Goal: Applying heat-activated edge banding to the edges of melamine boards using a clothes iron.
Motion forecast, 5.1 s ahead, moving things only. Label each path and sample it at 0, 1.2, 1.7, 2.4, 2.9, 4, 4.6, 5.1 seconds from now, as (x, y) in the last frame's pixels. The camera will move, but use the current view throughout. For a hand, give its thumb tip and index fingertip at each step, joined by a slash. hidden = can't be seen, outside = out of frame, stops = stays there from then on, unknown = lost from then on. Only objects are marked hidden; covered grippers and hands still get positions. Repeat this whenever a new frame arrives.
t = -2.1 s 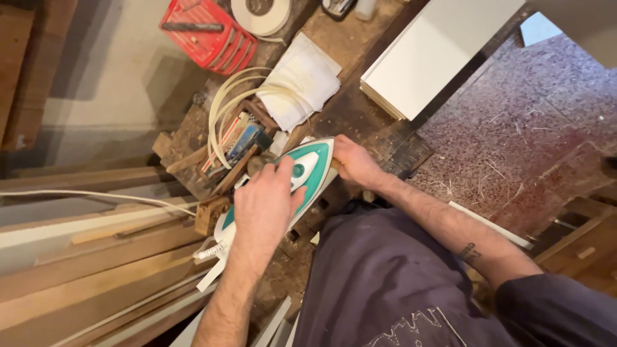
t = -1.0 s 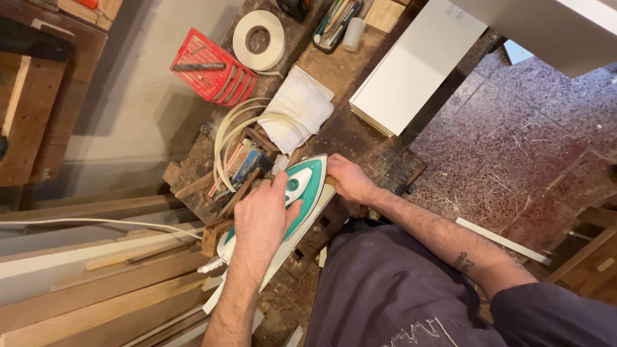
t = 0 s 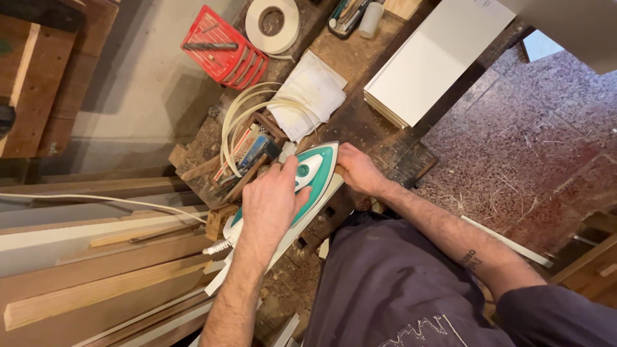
teal and white clothes iron: (281, 193) (277, 195) (275, 196) (258, 218) (236, 241) (179, 306) (173, 322) (169, 326)
white edge-banded melamine board: (295, 229) (273, 224) (277, 223) (271, 229) (264, 228) (266, 240) stops
left hand: (308, 192)/(293, 171) (306, 191)/(292, 171) (302, 192)/(289, 168) (283, 213)/(268, 192) (260, 237)/(246, 218) (199, 297)/(183, 290) (190, 309)/(176, 303) (195, 317)/(175, 307)
right hand: (333, 167)/(334, 168) (328, 165)/(325, 164) (328, 164)/(323, 163) (323, 167)/(320, 162) (317, 169)/(313, 163) (308, 175)/(301, 171) stops

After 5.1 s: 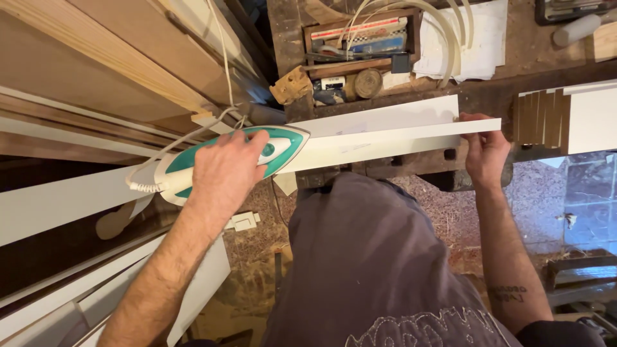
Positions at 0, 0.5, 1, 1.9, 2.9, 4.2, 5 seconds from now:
teal and white clothes iron: (232, 162) (233, 161) (232, 160) (290, 144) (298, 139) outside (270, 3)
white edge-banded melamine board: (347, 147) (348, 147) (348, 147) (370, 147) (374, 143) (373, 146) (380, 148)
left hand: (266, 172)/(255, 147) (264, 171)/(254, 146) (264, 170)/(258, 144) (325, 148)/(330, 135) (332, 143)/(341, 130) outside (301, 80)/(286, 65)
right hand: (468, 125)/(466, 118) (468, 125)/(467, 118) (469, 123)/(467, 117) (468, 125)/(468, 117) (469, 124)/(468, 115) (454, 128)/(459, 110) (456, 130)/(462, 117)

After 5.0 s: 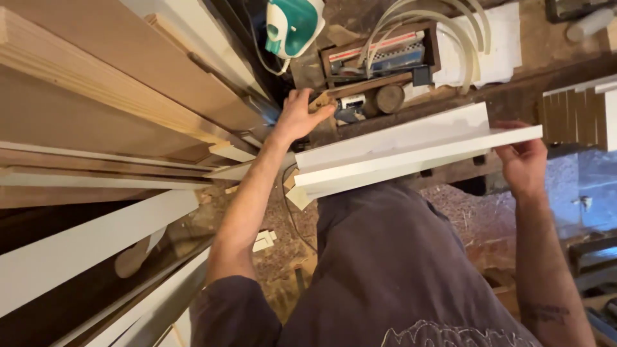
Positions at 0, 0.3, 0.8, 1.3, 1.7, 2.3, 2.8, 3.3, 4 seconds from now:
white edge-banded melamine board: (415, 162) (414, 157) (419, 151) (419, 149) (429, 150) (434, 159) (432, 151) (424, 152) (435, 145)
wooden block with holes: (320, 102) (317, 115) (279, 125) (295, 179) (385, 163) (555, 132) (443, 154) (264, 202) (297, 191)
left hand: (331, 105)/(310, 89) (330, 117)/(303, 99) (299, 149)/(279, 105) (313, 205)/(297, 148) (393, 189)/(408, 128) (565, 144)/(603, 85) (455, 176)/(469, 109) (290, 217)/(267, 160) (316, 215)/(308, 160)
right hand: (494, 138)/(500, 125) (495, 140)/(502, 122) (494, 137)/(505, 117) (496, 124)/(506, 114) (518, 141)/(511, 118) (511, 130)/(519, 106) (518, 133)/(512, 116) (509, 119)/(503, 112) (509, 120)/(513, 112)

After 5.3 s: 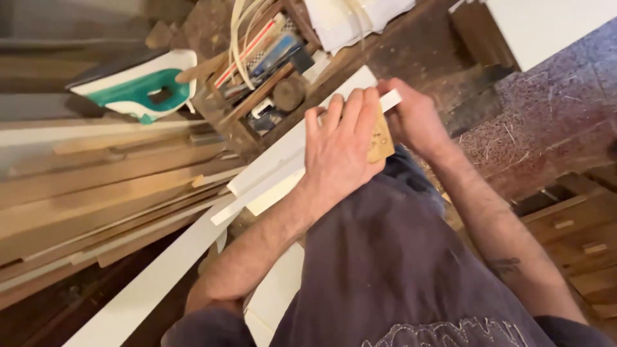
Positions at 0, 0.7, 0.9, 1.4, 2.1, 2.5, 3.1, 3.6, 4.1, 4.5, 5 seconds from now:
white edge-banded melamine board: (304, 166) (316, 157) (307, 161) (303, 158) (299, 154) (282, 166) (205, 197) (322, 209) (601, 28) outside outside
wooden block with holes: (368, 135) (400, 118) (360, 143) (212, 262) (261, 207) (259, 200) stops
left hand: (374, 152)/(372, 90) (402, 126)/(392, 73) (361, 157)/(337, 109) (218, 262)/(197, 250) (269, 226)/(234, 201) (271, 222)/(234, 195) (99, 244)/(94, 200) (153, 204)/(142, 174) outside outside outside
right hand: (386, 107)/(377, 94) (387, 90)/(385, 92) (386, 98)/(376, 94) (356, 109)/(352, 103) (358, 115)/(355, 105) (376, 130)/(365, 124) (404, 206)/(401, 170) (565, 289)/(562, 219) outside outside outside

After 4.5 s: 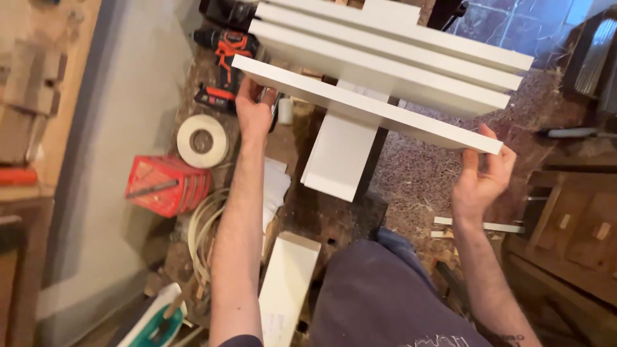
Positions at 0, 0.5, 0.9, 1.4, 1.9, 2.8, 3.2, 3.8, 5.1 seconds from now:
white edge-banded melamine board: (364, 106) (371, 89) (371, 87) (371, 89) (371, 87) hidden hidden hidden (382, 161)
wooden block with holes: outside outside outside outside outside outside outside outside (303, 283)
white melamine board with raw edge: (286, 289) (286, 289) (286, 289) (286, 289) (286, 289) (286, 289) (300, 266) (278, 290) outside
left hand: (274, 92)/(264, 74) (282, 84)/(269, 64) (281, 81)/(270, 60) (282, 81)/(272, 63) (280, 84)/(260, 58) outside outside outside outside/(228, 342)
right hand: (472, 144)/(485, 128) (470, 115)/(494, 113) (465, 116)/(488, 109) (468, 118)/(494, 115) (470, 121)/(495, 116) (292, 275)/(289, 260) (287, 267)/(286, 245) (276, 299)/(264, 282) (297, 320)/(297, 291)

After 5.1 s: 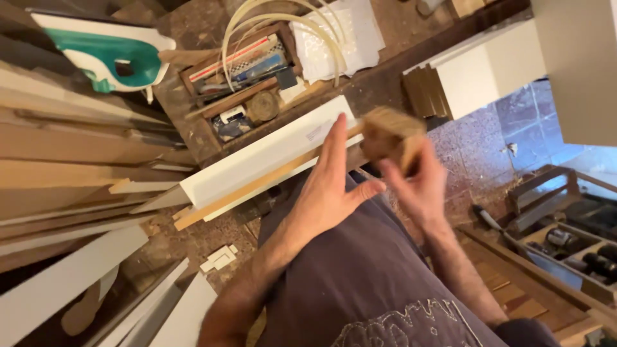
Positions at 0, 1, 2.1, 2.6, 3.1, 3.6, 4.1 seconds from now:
wooden block with holes: (392, 138) (375, 125) stops
white melamine board with raw edge: (275, 175) (260, 176) stops
white edge banding strip: hidden hidden (219, 36) (205, 136) (234, 242) (251, 237) (252, 205)
left hand: (385, 182)/(343, 114) (226, 229)/(177, 215) (183, 296)/(155, 293) (172, 203)/(189, 164) (196, 259)/(206, 251) (160, 281)/(166, 271) (174, 248)/(159, 221)
right hand: (382, 160)/(407, 135) (383, 105)/(397, 79) (254, 43)/(244, 46) (257, 107)/(229, 90) (294, 241)/(282, 210) (358, 198)/(361, 191) (335, 158)/(324, 142)

